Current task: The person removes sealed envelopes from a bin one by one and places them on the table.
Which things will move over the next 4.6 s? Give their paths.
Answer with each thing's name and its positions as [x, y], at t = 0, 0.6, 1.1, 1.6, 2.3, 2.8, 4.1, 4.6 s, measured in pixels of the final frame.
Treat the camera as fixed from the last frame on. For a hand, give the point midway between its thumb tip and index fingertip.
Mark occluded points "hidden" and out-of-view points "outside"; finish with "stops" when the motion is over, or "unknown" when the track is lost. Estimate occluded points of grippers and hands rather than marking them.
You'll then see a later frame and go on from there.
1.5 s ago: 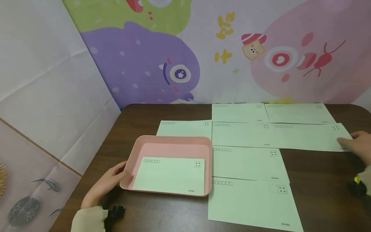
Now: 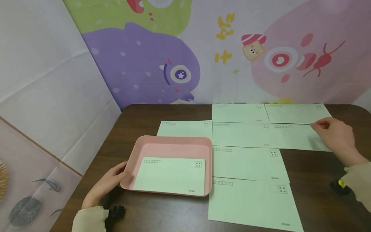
right hand: [306, 123] [254, 136] [222, 147] [200, 156] [200, 160] [199, 160] [196, 170] [190, 178]

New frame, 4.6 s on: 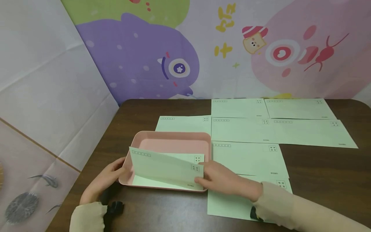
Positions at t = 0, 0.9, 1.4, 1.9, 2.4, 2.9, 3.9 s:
pale green envelope: [168, 169] [169, 167] [173, 159] [182, 159] [196, 153] [221, 149] [271, 148]
right hand: [189, 173] [192, 160] [201, 153] [210, 148] [224, 143] [250, 142] [300, 142]

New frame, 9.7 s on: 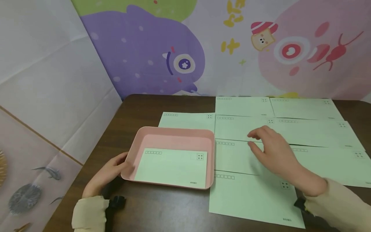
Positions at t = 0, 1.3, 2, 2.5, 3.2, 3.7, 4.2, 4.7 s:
pale green envelope: [173, 168] [173, 168] [173, 168] [173, 166] [170, 167] [166, 173] [173, 157] hidden
right hand: [245, 139] [197, 160] [197, 160] [197, 160] [199, 173] [195, 163] [203, 150] unknown

